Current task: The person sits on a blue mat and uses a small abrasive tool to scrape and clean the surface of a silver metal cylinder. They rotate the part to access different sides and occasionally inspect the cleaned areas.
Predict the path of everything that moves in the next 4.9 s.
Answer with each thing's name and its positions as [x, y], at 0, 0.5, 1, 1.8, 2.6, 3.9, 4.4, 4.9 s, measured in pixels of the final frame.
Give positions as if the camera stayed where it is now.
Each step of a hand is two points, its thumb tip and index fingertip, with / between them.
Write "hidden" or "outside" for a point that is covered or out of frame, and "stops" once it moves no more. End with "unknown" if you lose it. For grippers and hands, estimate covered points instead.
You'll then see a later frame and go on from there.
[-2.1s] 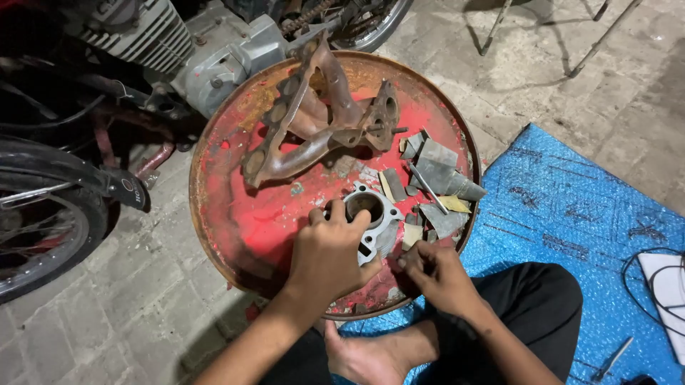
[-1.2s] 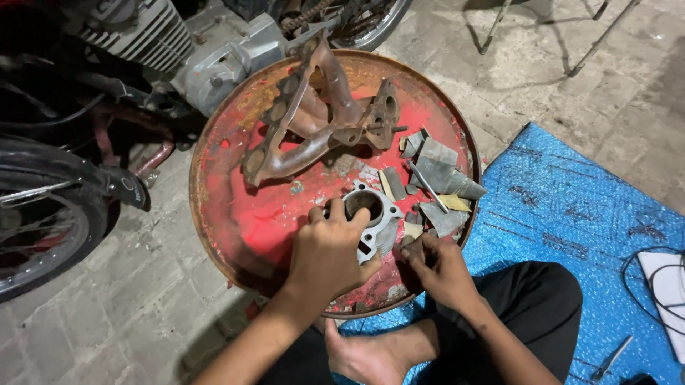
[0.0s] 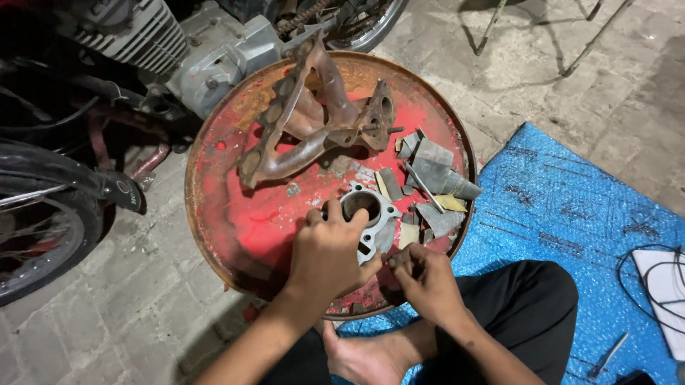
right hand: [397, 271]/[408, 277] [395, 263]/[409, 276] [398, 262]/[410, 273] [395, 267]/[406, 277] [405, 262]/[406, 259] [403, 267]/[391, 255] stops

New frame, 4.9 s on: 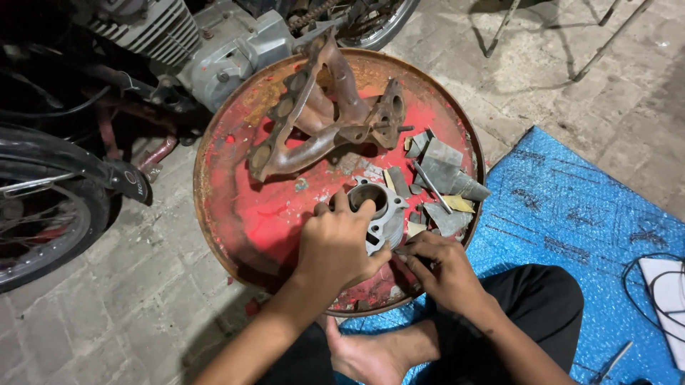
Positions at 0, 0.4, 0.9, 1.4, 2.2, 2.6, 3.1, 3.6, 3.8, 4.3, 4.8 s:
small folded sandpaper piece: [399, 251] [411, 245] [402, 246] [402, 246] [399, 253] [396, 257] [397, 256] [407, 259] [399, 258] [386, 261] [386, 254]
left hand: [384, 243]/[357, 212] [384, 238]/[356, 221] [385, 236]/[355, 219] [382, 240]/[354, 214] [382, 243]/[354, 212] [379, 245]/[353, 212] [382, 236]/[351, 206] [370, 243]/[344, 207] [371, 245]/[345, 208] [368, 241]/[344, 203] [358, 229]/[337, 196]
right hand: [410, 262]/[402, 256] [414, 251]/[410, 249] [404, 256]/[396, 255] [406, 258]/[402, 249] [401, 263]/[407, 271] [400, 269]/[404, 275] [402, 270]/[403, 271] [407, 268]/[398, 252] [400, 265]/[394, 254] [388, 270]/[384, 270] [393, 264]/[386, 258]

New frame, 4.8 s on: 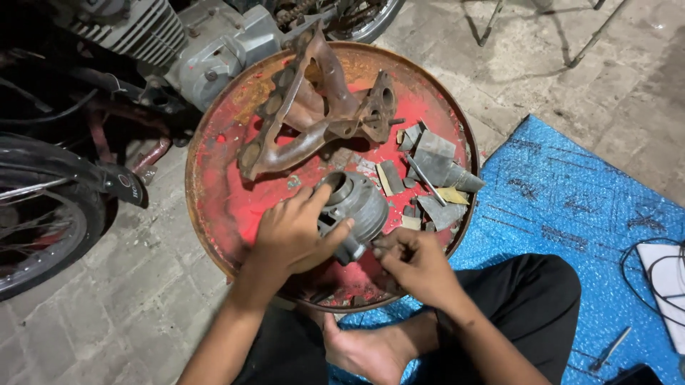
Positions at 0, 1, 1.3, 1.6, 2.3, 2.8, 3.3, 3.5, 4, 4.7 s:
small folded sandpaper piece: [377, 249] [396, 234] [401, 226] [393, 217] [392, 224] [389, 224] [386, 231] [382, 234] [387, 231] [395, 235]
left hand: [347, 225]/[326, 193] [345, 217]/[328, 184] [348, 220]/[329, 189] [347, 223]/[326, 198] [351, 225]/[327, 200] [352, 221]/[326, 202] [353, 223]/[328, 200] [352, 225]/[329, 203] [353, 225]/[328, 204] [364, 224]/[338, 182]
right hand: [384, 258]/[377, 253] [401, 239]/[397, 232] [400, 229]/[400, 225] [396, 224]/[395, 222] [400, 235]/[401, 243] [398, 230]/[399, 240] [395, 242]/[395, 250] [394, 245]/[393, 254] [401, 246]/[406, 250] [405, 246]/[394, 238]

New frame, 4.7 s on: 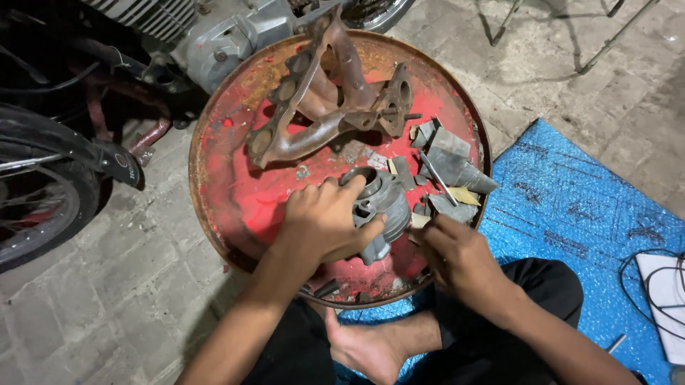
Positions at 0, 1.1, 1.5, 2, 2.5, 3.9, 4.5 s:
small folded sandpaper piece: [413, 232] [417, 235] [415, 236] [421, 231] [414, 240] [409, 247] [420, 220]
left hand: [381, 219]/[356, 174] [382, 219]/[356, 177] [382, 221]/[357, 177] [382, 222]/[356, 180] [384, 220]/[359, 179] [387, 221]/[355, 198] [386, 223]/[353, 199]
right hand: [422, 244]/[412, 235] [433, 252]/[419, 241] [433, 261]/[423, 249] [435, 250]/[429, 243] [428, 262]/[423, 253] [419, 255]/[415, 258] [431, 227]/[432, 236]

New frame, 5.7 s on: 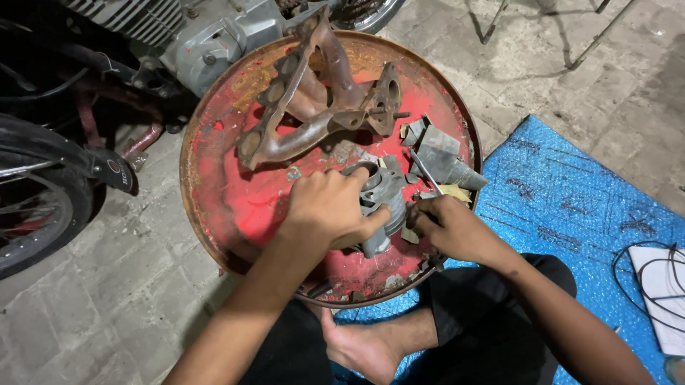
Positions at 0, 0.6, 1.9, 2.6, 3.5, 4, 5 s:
silver metal engine cylinder: [376, 203] [371, 204] [373, 217] stops
small folded sandpaper piece: [409, 211] [407, 210] [407, 238] [409, 240] [401, 249] [408, 235] [404, 246]
left hand: [386, 208]/[352, 190] [376, 203]/[347, 185] [379, 229]/[351, 211] [383, 225]/[353, 213] [382, 230]/[360, 194] [385, 225]/[355, 211] [383, 231]/[358, 214]
right hand: [418, 220]/[420, 236] [414, 214]/[419, 232] [413, 241]/[423, 255] [413, 246]/[420, 260] [403, 258]/[409, 270] [412, 241]/[417, 258] [408, 252]/[418, 271]

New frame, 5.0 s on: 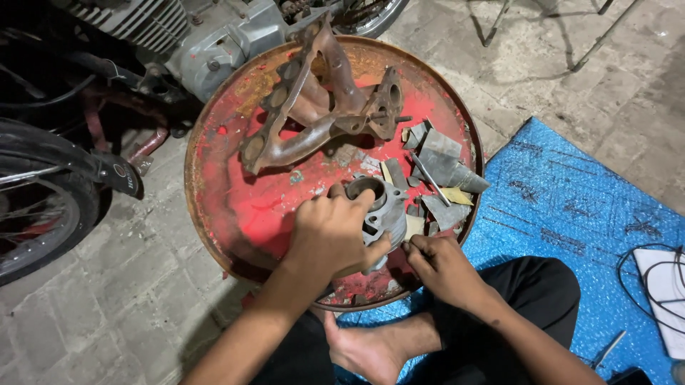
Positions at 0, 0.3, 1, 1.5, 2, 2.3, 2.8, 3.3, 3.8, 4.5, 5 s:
left hand: [385, 229]/[360, 213] [385, 228]/[359, 213] [385, 230]/[360, 213] [385, 229]/[360, 214] [385, 232]/[361, 214] [386, 230]/[361, 215] [387, 235]/[359, 216] [387, 231]/[362, 195] [386, 233]/[363, 194] [384, 236]/[363, 195] [374, 250]/[371, 208]
right hand: [410, 251]/[420, 270] [410, 253]/[418, 269] [411, 251]/[419, 270] [412, 250]/[420, 269] [412, 251]/[420, 268] [412, 253]/[420, 270] [405, 256]/[414, 275] [405, 261]/[410, 273] [404, 261]/[403, 269] [407, 254]/[414, 277] [420, 252]/[429, 272]

